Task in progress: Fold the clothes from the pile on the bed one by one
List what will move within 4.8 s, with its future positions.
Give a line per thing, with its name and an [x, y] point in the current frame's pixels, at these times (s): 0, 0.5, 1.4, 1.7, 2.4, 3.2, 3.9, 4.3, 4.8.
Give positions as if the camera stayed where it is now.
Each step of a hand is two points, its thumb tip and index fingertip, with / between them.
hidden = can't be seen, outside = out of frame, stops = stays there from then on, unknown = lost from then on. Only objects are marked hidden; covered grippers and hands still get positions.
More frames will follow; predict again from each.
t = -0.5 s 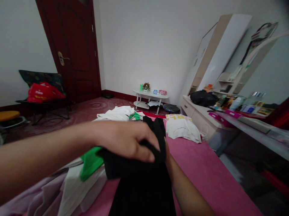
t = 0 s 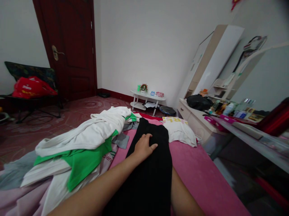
black top with white trim: [148, 167] [150, 165] [147, 169] [144, 182] [139, 188] [137, 194] [136, 197] [136, 195] [136, 190]
left hand: [156, 146]/[153, 139] [152, 146]/[155, 139] [144, 140]/[146, 137] [147, 142]/[148, 140] [143, 139]/[145, 138] [154, 181]/[168, 176] [150, 175]/[153, 184] [147, 175]/[158, 189] [140, 154]/[136, 155]

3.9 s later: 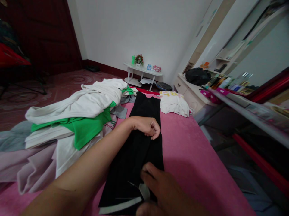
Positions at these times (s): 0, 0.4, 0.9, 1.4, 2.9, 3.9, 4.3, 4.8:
black top with white trim: [139, 150] [139, 149] [140, 146] [141, 147] [143, 141] [149, 123] [150, 126] [147, 125]
left hand: [150, 135]/[154, 141] [148, 136]/[157, 144] [141, 119]/[138, 120] [153, 135]/[161, 134] [115, 142]/[138, 137] [140, 118]/[137, 110] [153, 113]/[154, 107] [150, 110]/[148, 105]
right hand: [142, 201]/[141, 180] [150, 187]/[140, 181] [158, 178]/[148, 175] [163, 163]/[152, 157] [167, 149]/[154, 140] [159, 119]/[160, 115] [154, 106]/[153, 101] [151, 106]/[153, 104]

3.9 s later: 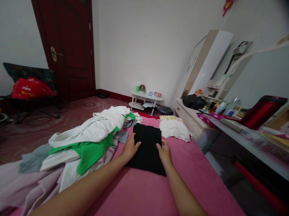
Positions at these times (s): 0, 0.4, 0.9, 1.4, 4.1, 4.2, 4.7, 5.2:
black top with white trim: [147, 149] [148, 151] [146, 151] [147, 151] hidden [151, 139] [169, 119] [174, 125]
left hand: [139, 143]/[136, 135] [150, 138]/[152, 132] [149, 135]/[148, 130] [147, 135]/[143, 130] [142, 129]/[144, 134] [137, 128]/[140, 132] [141, 130]/[143, 135] [145, 133]/[145, 138]
right hand: [157, 144]/[158, 140] [152, 131]/[151, 126] [150, 131]/[152, 129] [154, 135]/[158, 132] unknown

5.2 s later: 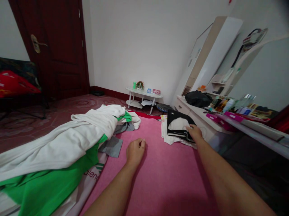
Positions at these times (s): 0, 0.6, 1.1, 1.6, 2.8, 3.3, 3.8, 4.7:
white long-sleeved top: [65, 141] [65, 141] [65, 141] [65, 141] [65, 141] [65, 141] [65, 141] [83, 130]
left hand: [144, 140]/[145, 146] [145, 140]/[145, 147] [146, 143]/[145, 149] [147, 145]/[147, 149] [147, 146]/[147, 150] [147, 146]/[146, 149] [150, 158]/[150, 153] [76, 123]/[75, 109]
right hand: [187, 125]/[189, 125] [176, 120]/[181, 115] [170, 131]/[175, 126] [164, 143]/[171, 138] [164, 148]/[167, 142] [164, 148]/[167, 141] [160, 155]/[165, 147] [161, 166]/[166, 156]

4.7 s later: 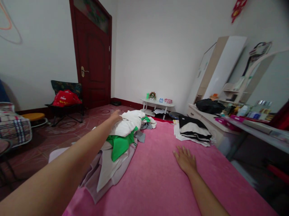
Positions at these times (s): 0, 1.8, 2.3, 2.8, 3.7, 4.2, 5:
white long-sleeved top: [124, 124] [183, 181] [177, 191] [171, 176] [163, 156] [183, 148] [183, 179]
left hand: [122, 119]/[121, 111] [234, 191]/[219, 179] [173, 162]/[172, 151] unknown

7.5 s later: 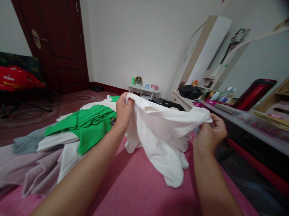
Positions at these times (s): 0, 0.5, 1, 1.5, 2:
white long-sleeved top: [163, 132] [158, 144] [155, 153] [152, 161] [169, 160]

